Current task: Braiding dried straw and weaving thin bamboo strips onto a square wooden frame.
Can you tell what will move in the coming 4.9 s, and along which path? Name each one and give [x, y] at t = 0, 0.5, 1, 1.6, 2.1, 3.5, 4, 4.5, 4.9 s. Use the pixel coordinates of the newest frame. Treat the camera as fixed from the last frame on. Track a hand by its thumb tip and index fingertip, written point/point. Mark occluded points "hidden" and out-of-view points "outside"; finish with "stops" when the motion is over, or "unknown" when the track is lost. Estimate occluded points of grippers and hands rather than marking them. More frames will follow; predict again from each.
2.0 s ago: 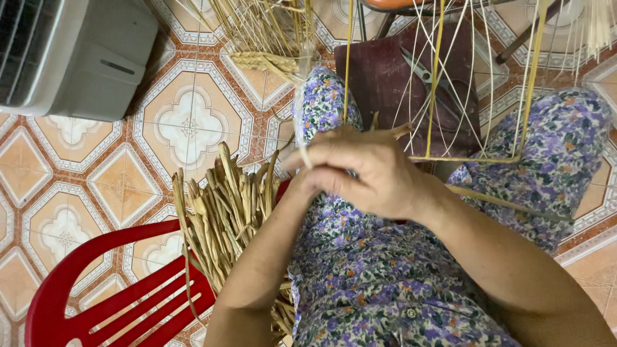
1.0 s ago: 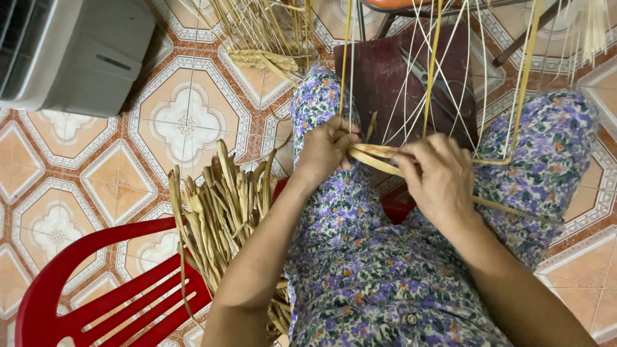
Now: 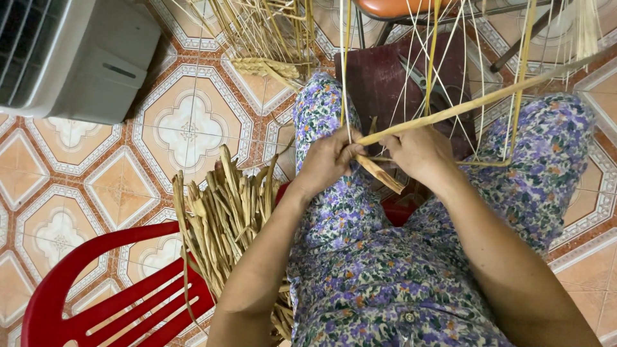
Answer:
long dried straw strand: [472, 104] [476, 105] [479, 135] [465, 129] [457, 169] [482, 168] [467, 195] [441, 197] [399, 171]
short dried straw strand: [380, 173] [385, 170] [376, 161] [384, 170] [390, 166] [391, 149] [372, 134] [392, 149] [389, 155]
left hand: [363, 147]/[362, 146] [367, 150]/[364, 149] [368, 151]/[366, 150] [366, 145]/[366, 148] [381, 152]/[381, 147] [379, 147]/[378, 146] [373, 141]/[372, 143] [386, 150]/[388, 145] [380, 136]/[383, 134]
right hand: [385, 143]/[387, 145] [379, 146]/[384, 144] [380, 139]/[385, 138] [594, 102]/[551, 125] [501, 5]/outside [402, 149]/[400, 144] [388, 140]/[385, 141] [406, 110]/[408, 100] [399, 158]/[404, 155]

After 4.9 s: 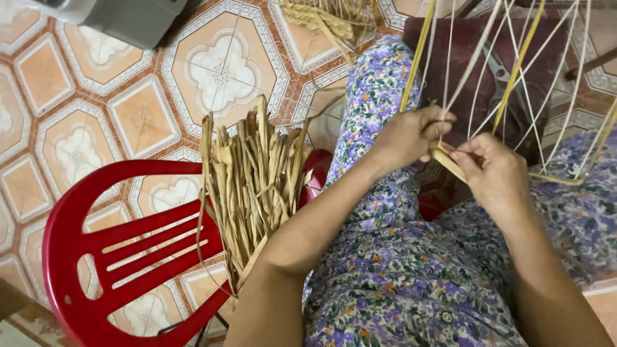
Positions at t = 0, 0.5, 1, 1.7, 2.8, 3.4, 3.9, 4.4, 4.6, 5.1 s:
square wooden frame with thin bamboo strips: [518, 66] [516, 76] [518, 74] [520, 60] [525, 53] [522, 60] [519, 61] [529, 62] stops
long dried straw strand: [453, 168] [460, 166] [459, 166] [419, 140] [511, 203] [472, 171] [439, 158] [480, 151] [475, 131] [558, 131]
short dried straw strand: [446, 148] [449, 144] [447, 145] [423, 136] [449, 141] [449, 139] hidden hidden hidden hidden
thick dried straw strand: hidden hidden [310, 135] [343, 139] hidden [588, 200] [568, 180] [580, 208] [580, 197] [464, 184]
left hand: [445, 126]/[447, 124] [274, 144]/[277, 143] [307, 146]/[291, 138] [332, 152]/[338, 151] [408, 115]/[408, 114] [434, 142]/[435, 139] [439, 140]/[433, 139] [453, 150]/[455, 139] [448, 141]/[442, 144] [451, 140]/[444, 141]
right hand: [455, 154]/[462, 152] [460, 151]/[466, 151] [460, 152]/[467, 150] [429, 143]/[433, 108] outside [455, 146]/[459, 141] [434, 149]/[447, 147] [486, 153]/[481, 152] [487, 138]/[493, 130] [467, 159]/[463, 162]

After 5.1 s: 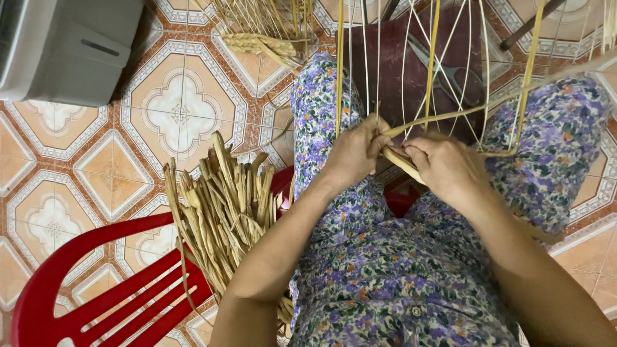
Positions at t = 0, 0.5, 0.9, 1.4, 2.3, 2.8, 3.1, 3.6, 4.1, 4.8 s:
long dried straw strand: [477, 109] [467, 137] [472, 160] [457, 138] [434, 155] [432, 150] [485, 156] [492, 149] [445, 190] [451, 202]
thick dried straw strand: [415, 173] [441, 186] [450, 202] [464, 202] [457, 208] [446, 194] [403, 159] [530, 113] [524, 119] [498, 57]
left hand: [390, 137]/[385, 138] [389, 145]/[386, 141] [391, 147]/[390, 145] [393, 141]/[390, 144] [397, 136]/[397, 143] [396, 138]/[390, 130] [392, 138]/[388, 132] [403, 145]/[395, 144] [406, 154]/[402, 148] [400, 144]/[395, 147]
right hand: [412, 149]/[411, 153] [399, 113]/[399, 117] [470, 110]/[460, 117] [615, 147]/[594, 140] [436, 157]/[441, 161] [434, 156]/[448, 154] [405, 163]/[406, 154] [423, 141]/[419, 139] [451, 84]/[450, 86] [616, 164]/[595, 173]

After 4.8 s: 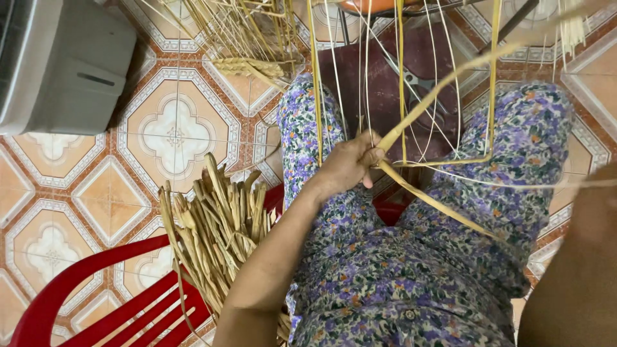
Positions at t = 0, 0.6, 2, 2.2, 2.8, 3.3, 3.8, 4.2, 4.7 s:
long dried straw strand: [439, 205] [446, 196] [429, 141] [454, 116] [461, 158] [433, 189] [451, 189] [451, 195] [448, 195]
thick dried straw strand: [472, 65] [521, 160] [453, 185] [453, 182] [459, 202] [503, 115] [515, 174] [509, 211] [520, 185]
left hand: [386, 150]/[382, 154] [393, 152]/[397, 144] [406, 149]/[401, 148] [406, 149]/[404, 146] [397, 174]/[413, 150] [405, 154]/[410, 152] [413, 164]/[412, 159] [411, 167]/[411, 163] [408, 161]/[406, 160]
right hand: [586, 161]/[566, 170] [427, 150]/[434, 150] [420, 136]/[414, 129] [434, 130]/[427, 128] [457, 183]/[449, 185] [441, 164]/[437, 166] [455, 100]/[453, 105] [509, 134]/[494, 150] outside

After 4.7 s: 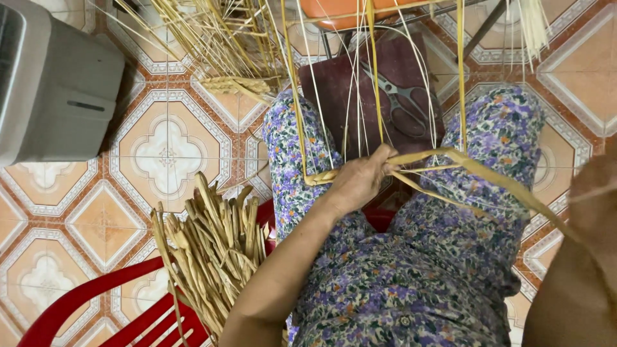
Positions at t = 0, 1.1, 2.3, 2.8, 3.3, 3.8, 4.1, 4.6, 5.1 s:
long dried straw strand: [434, 195] [440, 189] hidden [428, 129] [428, 162] [422, 163] [422, 162] [420, 162] [425, 159]
thick dried straw strand: [501, 181] [519, 168] [517, 163] [445, 206] [458, 212] [441, 199] [441, 199] [441, 199] [440, 192]
left hand: [393, 164]/[391, 163] [407, 160]/[409, 154] [416, 161]/[411, 162] [410, 155]/[409, 157] [428, 159]/[428, 156] [419, 29]/[429, 21] [348, 114]/[330, 82] [385, 148]/[383, 134] [390, 153]/[386, 136]
right hand: outside/[602, 170] [430, 107]/[423, 108] [431, 155]/[427, 153] [425, 157]/[423, 159] [433, 163]/[443, 164] [425, 169]/[438, 172] [429, 168]/[440, 167] [431, 165]/[442, 165] [437, 167]/[441, 153]

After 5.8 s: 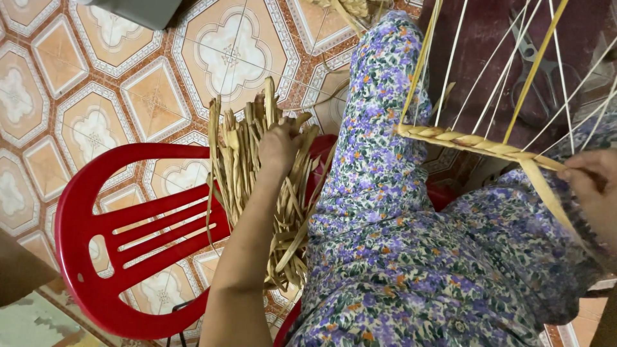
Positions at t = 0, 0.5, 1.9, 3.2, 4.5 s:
long dried straw strand: [550, 164] [535, 160] [565, 176] hidden hidden
thick dried straw strand: [553, 204] [553, 204] [584, 243] [552, 220] outside
curved dried straw strand: [297, 123] [305, 133] outside outside [547, 205]
left hand: [302, 137]/[295, 137] [316, 129]/[305, 124] [497, 168]/[496, 160] [544, 166]/[548, 166] [539, 166]/[533, 164]
right hand: [570, 170]/[572, 172] [561, 169]/[560, 165] outside [527, 169]/[536, 169] [559, 197]/[556, 191]

